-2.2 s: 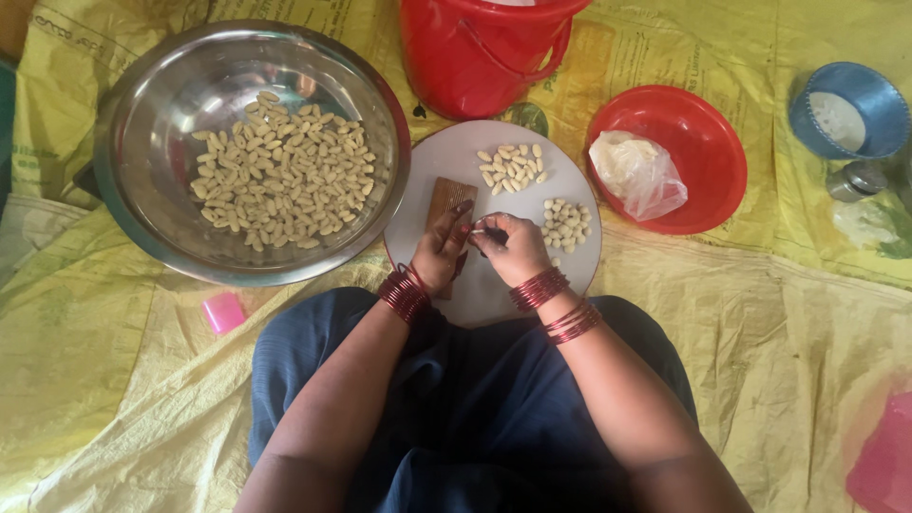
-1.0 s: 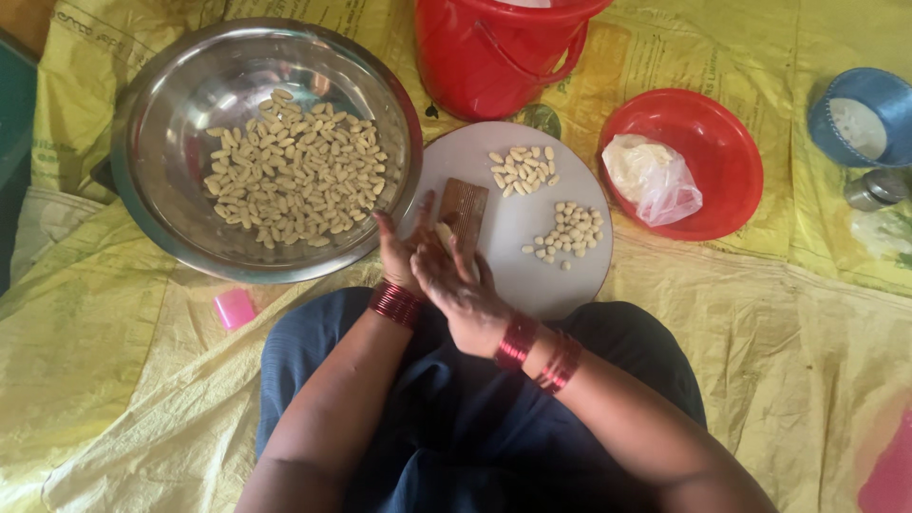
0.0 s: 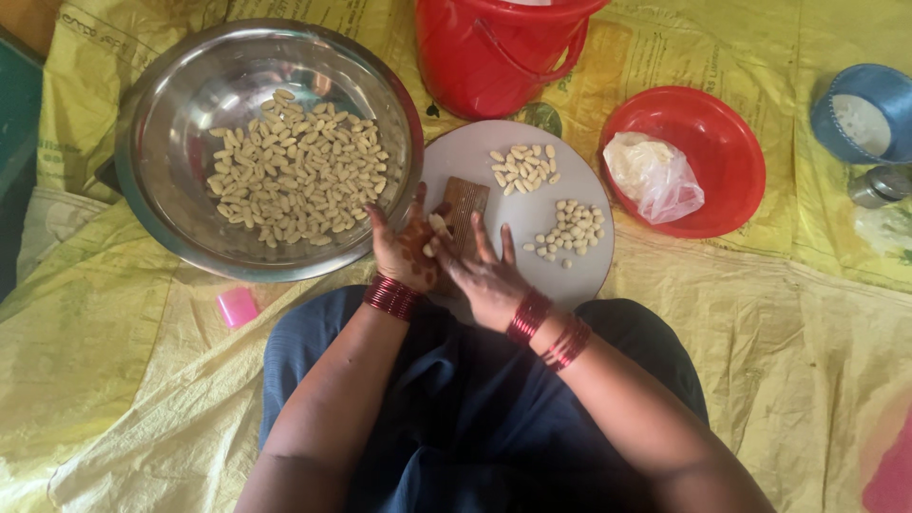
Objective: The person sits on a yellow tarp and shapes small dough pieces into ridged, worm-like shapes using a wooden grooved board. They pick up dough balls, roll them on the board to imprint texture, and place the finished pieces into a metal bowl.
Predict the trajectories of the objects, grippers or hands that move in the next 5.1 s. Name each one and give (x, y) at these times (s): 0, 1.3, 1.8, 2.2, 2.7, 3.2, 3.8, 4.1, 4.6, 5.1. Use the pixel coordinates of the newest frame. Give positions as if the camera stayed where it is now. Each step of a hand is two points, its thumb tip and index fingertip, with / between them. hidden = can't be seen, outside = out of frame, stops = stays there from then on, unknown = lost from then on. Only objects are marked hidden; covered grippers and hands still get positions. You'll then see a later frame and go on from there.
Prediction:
strip of pale dough: (439, 224) hidden hidden (445, 250) (441, 265) hidden hidden hidden (446, 236) (445, 234)
small dough pellet: (429, 251) (483, 241) (489, 241) (544, 211) (570, 250) hidden hidden hidden hidden hidden
left hand: (358, 208)/(425, 188) (483, 246)/(483, 246) (478, 242)/(479, 247) (452, 229)/(459, 223) (451, 235)/(459, 226) (460, 225)/(479, 238) (462, 228)/(478, 216) (469, 229)/(474, 214) (385, 210)/(446, 197) (370, 211)/(438, 190)
right hand: (477, 289)/(437, 241) (488, 252)/(477, 207) (485, 248)/(485, 207) (553, 211)/(546, 207) (571, 258)/(569, 250) (543, 234)/(545, 227) (470, 273)/(468, 254) (475, 264)/(476, 263) (473, 291)/(444, 258) (451, 303)/(412, 255)

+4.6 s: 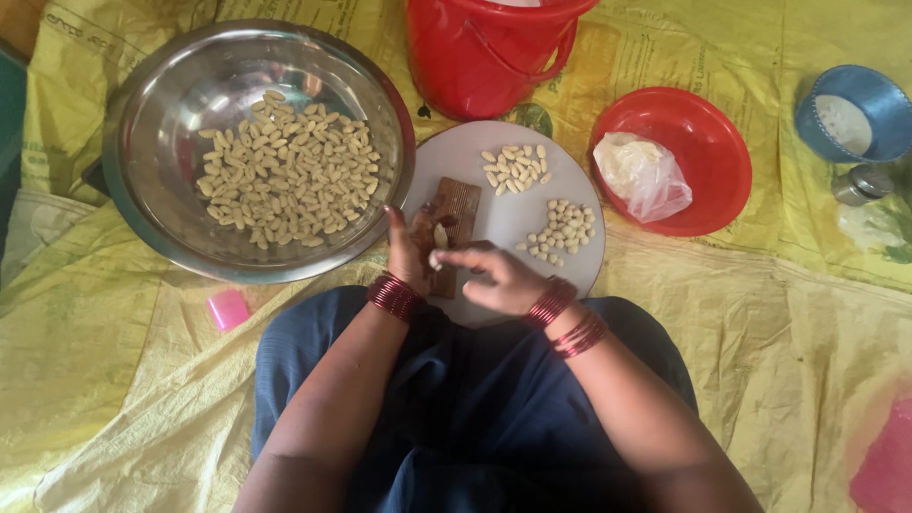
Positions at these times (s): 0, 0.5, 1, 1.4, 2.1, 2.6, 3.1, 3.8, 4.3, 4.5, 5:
strip of pale dough: (440, 235) (440, 233) (436, 228) (434, 227) (435, 228) (436, 229) hidden hidden hidden (430, 258) (422, 254)
small dough pellet: (435, 261) hidden hidden hidden hidden hidden hidden (483, 241) (488, 239) (524, 229) (560, 246)
left hand: (380, 208)/(441, 196) (365, 209)/(433, 189) (352, 203)/(423, 180) (347, 199)/(419, 171) (370, 213)/(431, 197) (355, 208)/(422, 184) (363, 210)/(426, 189) (476, 247)/(477, 246) (468, 238)/(473, 243) (443, 223)/(448, 225) (412, 212)/(420, 236)
right hand: (468, 289)/(439, 257) (446, 301)/(408, 253) (458, 303)/(417, 250) (456, 301)/(416, 251) (453, 301)/(421, 245) (452, 305)/(412, 254) (431, 281)/(417, 254) (484, 251)/(474, 205) (486, 248)/(488, 206) (524, 231)/(527, 220) (561, 247)/(568, 248)

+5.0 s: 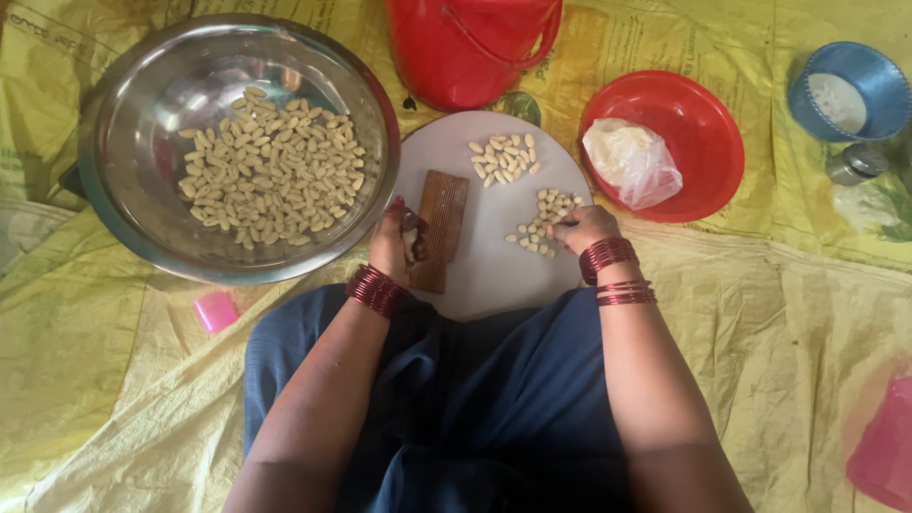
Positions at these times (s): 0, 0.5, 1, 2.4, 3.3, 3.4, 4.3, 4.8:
strip of pale dough: (410, 244) (424, 250) (438, 257) hidden (427, 219) hidden hidden hidden
small dough pellet: hidden hidden hidden (482, 219) (428, 240) (422, 242) hidden hidden
left hand: (397, 202)/(407, 225) (429, 240)/(444, 198) (407, 201)/(464, 219) (471, 236)/(464, 257) (344, 203)/(413, 183) (367, 203)/(430, 190) (363, 202)/(419, 186) (362, 196)/(428, 178)
right hand: (552, 232)/(559, 232) (551, 214)/(552, 207) (447, 257)/(439, 229) (486, 218)/(482, 213) (446, 262)/(410, 218) (451, 265)/(420, 213) (448, 283)/(412, 227) (444, 286)/(404, 239)

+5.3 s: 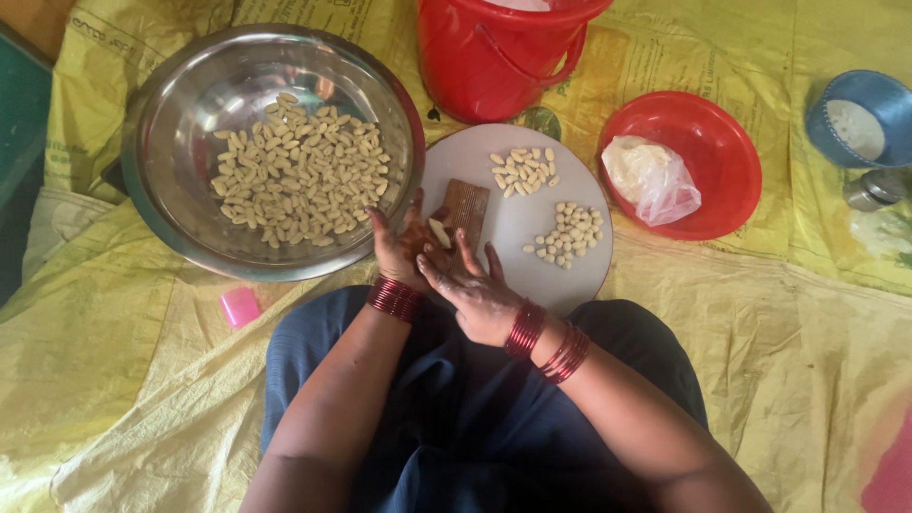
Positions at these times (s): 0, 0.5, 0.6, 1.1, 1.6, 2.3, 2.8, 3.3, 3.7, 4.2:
strip of pale dough: (439, 232) (452, 235) (452, 238) (453, 255) (454, 269) (483, 267) (482, 256) (482, 249) (461, 241) (436, 231)
small dough pellet: hidden (446, 263) (458, 256) (483, 247) (574, 252) hidden hidden hidden hidden hidden
small dough pellet: hidden hidden hidden hidden hidden hidden hidden hidden (499, 236) (423, 263)
left hand: (361, 209)/(424, 185) (389, 215)/(439, 202) (416, 208)/(454, 200) (473, 248)/(482, 248) (467, 267)/(473, 251) (476, 265)/(480, 259) (475, 250)/(477, 249) (479, 254)/(481, 255) (472, 257)/(477, 242) (369, 213)/(431, 195)
right hand: (461, 305)/(423, 258) (449, 271)/(438, 241) (457, 266)/(453, 234) (483, 256)/(481, 237) (570, 262)/(578, 257) (484, 275)/(477, 257) (494, 251)/(485, 245) (489, 250)/(489, 241) (501, 239)/(510, 227) (450, 281)/(423, 261)

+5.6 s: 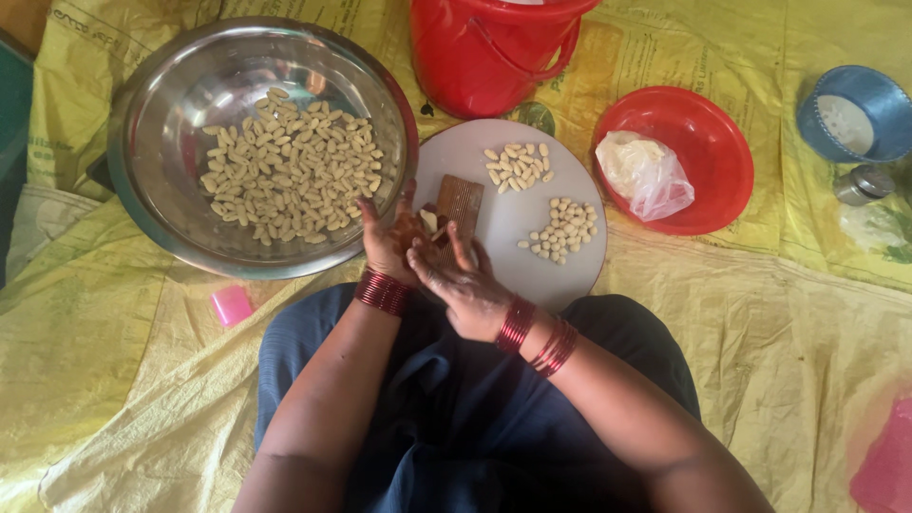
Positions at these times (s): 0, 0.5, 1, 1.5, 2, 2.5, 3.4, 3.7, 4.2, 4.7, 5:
strip of pale dough: (429, 219) (429, 221) (436, 231) (439, 234) (442, 237) (445, 241) (455, 257) (463, 254) (473, 250) stops
small dough pellet: hidden (420, 249) (431, 262) (477, 240) (485, 239) (531, 218) (571, 231) hidden hidden hidden hidden
left hand: (350, 188)/(418, 176) (351, 202)/(418, 186) (380, 208)/(430, 199) (473, 243)/(472, 247) (468, 239)/(473, 246) (437, 230)/(451, 230) (459, 249)/(472, 235) (463, 240)/(475, 228) (469, 246)/(479, 240) stops
right hand: (450, 293)/(411, 250) (460, 288)/(425, 238) (433, 270)/(430, 253) (476, 251)/(476, 236) (482, 246)/(485, 238) (536, 220)/(532, 219) (571, 238)/(571, 231) (541, 225)/(541, 215) (476, 256)/(476, 237) (487, 242)/(485, 235) (494, 239)/(487, 237)

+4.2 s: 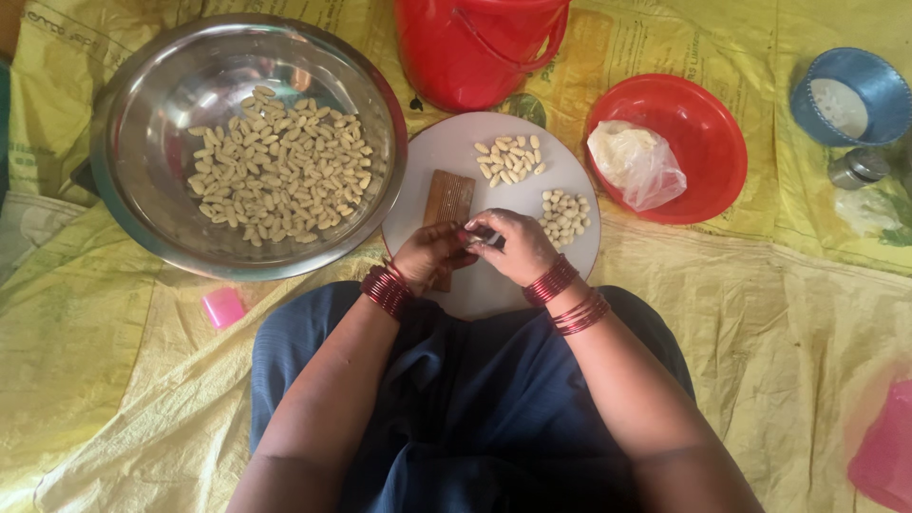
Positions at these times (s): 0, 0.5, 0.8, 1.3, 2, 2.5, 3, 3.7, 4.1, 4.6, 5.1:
strip of pale dough: (467, 239) (469, 233) (469, 234) (463, 232) (443, 224) (436, 222) (428, 218) (425, 217) (424, 216) (438, 221) (448, 231)
small dough pellet: hidden hidden hidden (479, 227) (439, 245) hidden hidden hidden (419, 245) (430, 259) (568, 231)
left hand: (463, 236)/(474, 229) (462, 234)/(468, 230) (461, 236)/(471, 226) (466, 235)/(469, 240) (402, 198)/(447, 195) (359, 204)/(403, 183) (350, 205)/(417, 183) (367, 207)/(427, 194) (348, 203)/(412, 185) (380, 206)/(426, 199) (453, 237)/(454, 227)
right hand: (470, 245)/(470, 226) (481, 231)/(480, 224) (488, 228)/(482, 226) (479, 232)/(479, 222) (444, 249)/(445, 240) (439, 273)/(405, 229) (441, 284)/(397, 242) (452, 276)/(423, 223) (460, 275)/(424, 228) (430, 264)/(423, 230) (569, 237)/(571, 228)

